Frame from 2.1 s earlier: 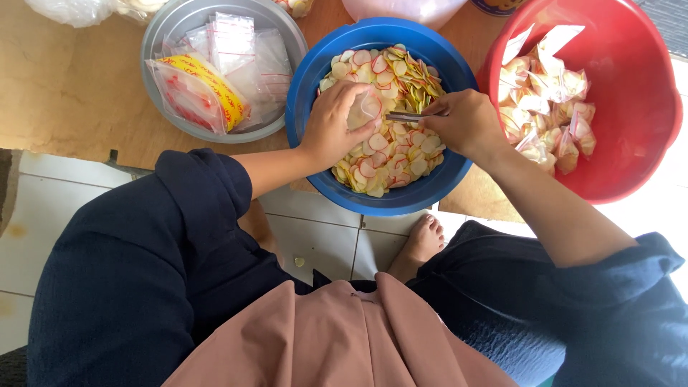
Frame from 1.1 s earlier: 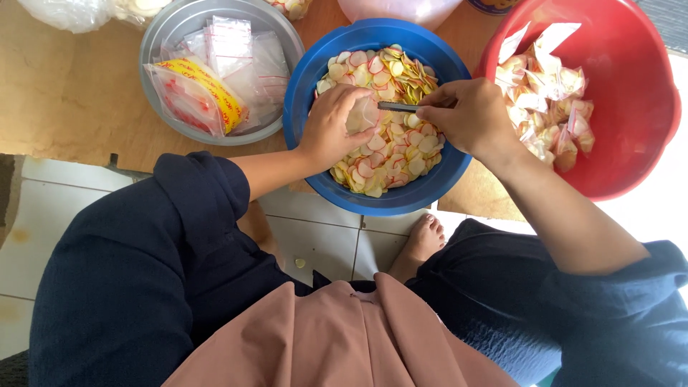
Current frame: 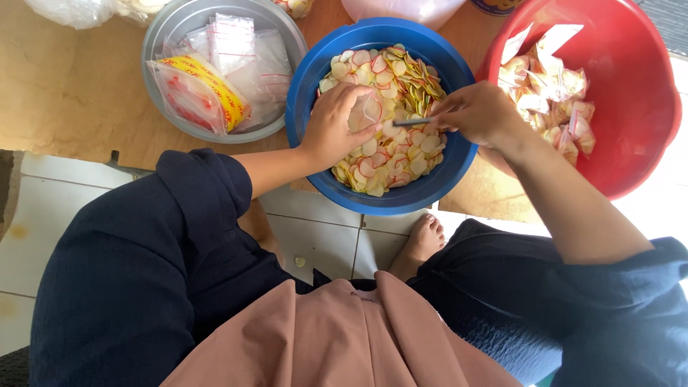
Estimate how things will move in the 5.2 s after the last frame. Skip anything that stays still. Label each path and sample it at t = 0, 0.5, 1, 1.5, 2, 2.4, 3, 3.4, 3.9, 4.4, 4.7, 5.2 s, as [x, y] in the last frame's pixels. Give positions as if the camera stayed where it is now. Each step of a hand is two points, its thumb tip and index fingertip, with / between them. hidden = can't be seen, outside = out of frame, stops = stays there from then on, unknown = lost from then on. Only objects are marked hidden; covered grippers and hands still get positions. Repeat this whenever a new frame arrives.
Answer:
small metal tongs: [420, 120] [415, 106] [412, 100] [426, 112] [425, 103] [438, 91] [411, 54] [432, 100] [415, 88] [450, 76] [430, 76] [440, 87]
small clear zip bag of crackers: [364, 111] [363, 112] [362, 113] [364, 110] [362, 107] [365, 108] [361, 107] [359, 102] [347, 75] [366, 103] stops
left hand: [379, 126]/[371, 91] [380, 132]/[371, 93] [378, 131]/[372, 94] [378, 124]/[370, 89] [376, 123]/[364, 86] [378, 121]/[369, 90] [376, 115]/[365, 91] [373, 111]/[362, 87] [361, 78]/[347, 54] [380, 113]/[372, 87] [381, 117]/[368, 85] [383, 121]/[369, 86]
right hand: [432, 120]/[432, 113] [430, 111]/[427, 106] [431, 106]/[430, 99] [437, 115]/[437, 107] [437, 99]/[437, 114] [451, 97]/[453, 89] [426, 58]/[417, 55] [438, 97]/[450, 105] [434, 93]/[438, 110] [468, 73]/[451, 67] [448, 70]/[437, 78] [452, 90]/[450, 80]

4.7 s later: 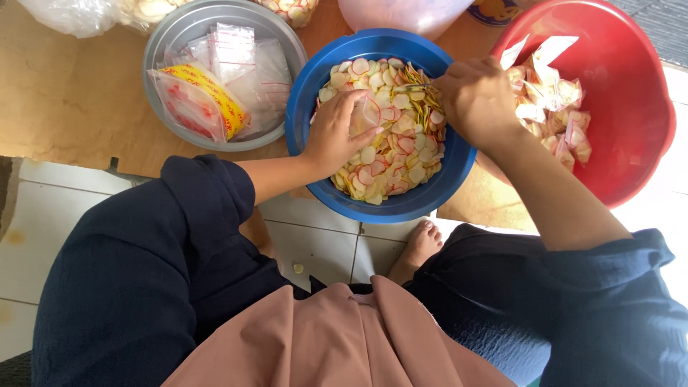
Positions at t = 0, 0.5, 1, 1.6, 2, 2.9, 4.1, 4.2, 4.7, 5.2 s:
small metal tongs: [428, 87] [438, 98] [427, 107] [419, 107] [423, 103] [422, 97] [411, 102] [415, 98] [415, 109] [425, 108]
right hand: [446, 81]/[435, 89] [450, 101]/[447, 92] [440, 104]/[438, 100] [430, 108]/[429, 102] [437, 106]/[436, 100] [445, 102]/[444, 95] [426, 96]/[429, 110] [428, 93]/[432, 106] [438, 111]/[435, 107] [437, 108]/[437, 102]

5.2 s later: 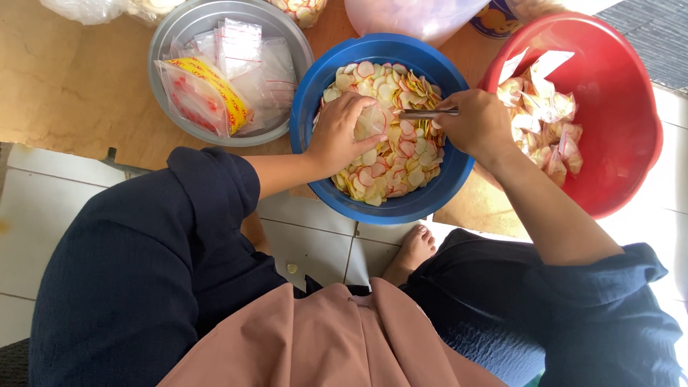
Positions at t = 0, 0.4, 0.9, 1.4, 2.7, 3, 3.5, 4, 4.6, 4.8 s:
small metal tongs: [428, 113] [416, 116] [414, 117] [428, 107] [445, 112] [446, 107] [416, 115] [429, 124] [421, 116] [430, 114]
right hand: [440, 114]/[440, 108] [428, 116]/[425, 110] [427, 118]/[425, 112] [446, 112]/[447, 105] [464, 108]/[462, 107] [470, 108]/[463, 104] [438, 118]/[434, 113] [447, 129]/[442, 121] [432, 107]/[439, 121] [447, 112]/[444, 109]

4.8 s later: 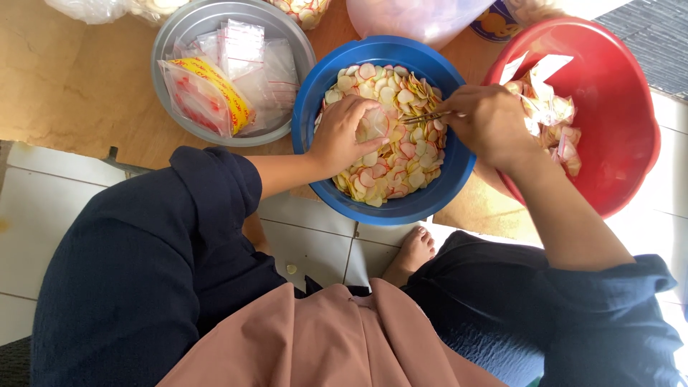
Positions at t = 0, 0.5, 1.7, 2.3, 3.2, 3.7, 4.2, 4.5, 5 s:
small metal tongs: [430, 116] [422, 121] [427, 122] [424, 116] [427, 131] [432, 129] [414, 116] [421, 112] [424, 147]
right hand: [446, 114]/[443, 111] [442, 125]/[439, 116] [443, 123]/[440, 118] [442, 121]/[442, 113] [439, 130]/[435, 121] [445, 129]/[440, 117] [431, 123]/[427, 112] [433, 118]/[431, 109] [429, 146]/[428, 143]

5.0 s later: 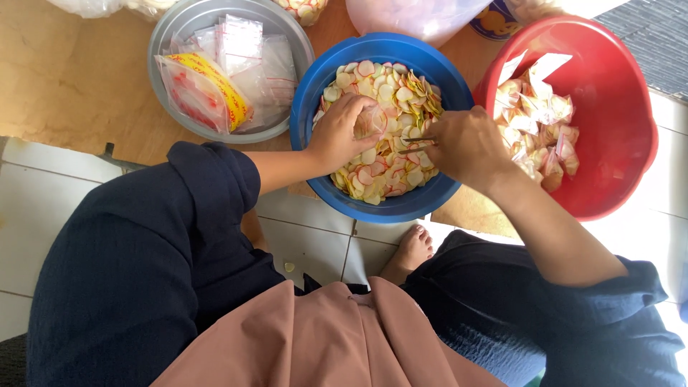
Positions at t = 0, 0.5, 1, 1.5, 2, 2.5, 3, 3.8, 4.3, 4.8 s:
small metal tongs: [424, 144] [417, 130] [422, 129] [434, 116] [441, 103] [442, 109] [444, 103] [433, 175] hidden hidden
small clear zip bag of crackers: [371, 121] [371, 122] [371, 121] [371, 122] [372, 122] [372, 123] [372, 123] [378, 106] [417, 97] [425, 101]
left hand: [379, 138]/[375, 104] [380, 139]/[376, 104] [379, 138]/[375, 105] [381, 141]/[376, 107] [380, 141]/[376, 111] [380, 141]/[376, 110] [381, 140]/[376, 110] [387, 123]/[374, 96] [432, 109]/[412, 93] [405, 95]/[405, 96]
right hand: [428, 143]/[427, 141] [434, 130]/[438, 140] [435, 127]/[434, 133] [452, 121]/[448, 114] [461, 108]/[453, 102] [463, 110]/[460, 122] [469, 104]/[466, 98] [433, 158]/[438, 151] [422, 121]/[430, 106] [450, 108]/[452, 102]

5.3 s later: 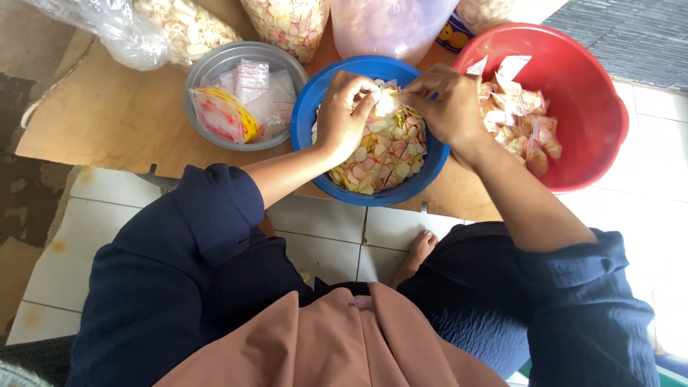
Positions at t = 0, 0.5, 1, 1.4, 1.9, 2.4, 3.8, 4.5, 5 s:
small clear zip bag of crackers: [386, 101] [387, 101] [386, 103] [399, 88] [390, 95] [392, 106] [507, 95] hidden hidden
left hand: [375, 95]/[375, 91] [377, 91]/[376, 91] [380, 92]/[380, 94] [360, 73]/[358, 69] [368, 77]/[367, 64] [370, 83]/[375, 83] [391, 91]/[391, 86] [312, 45]/[309, 48] [260, 122]/[267, 80]
right hand: [402, 96]/[398, 94] [406, 90]/[405, 87] [403, 91]/[403, 93] [431, 73]/[419, 77] [412, 80]/[415, 80] [415, 77]/[419, 84] [517, 82]/[520, 89] [447, 83]/[442, 80] [378, 91]/[375, 89]

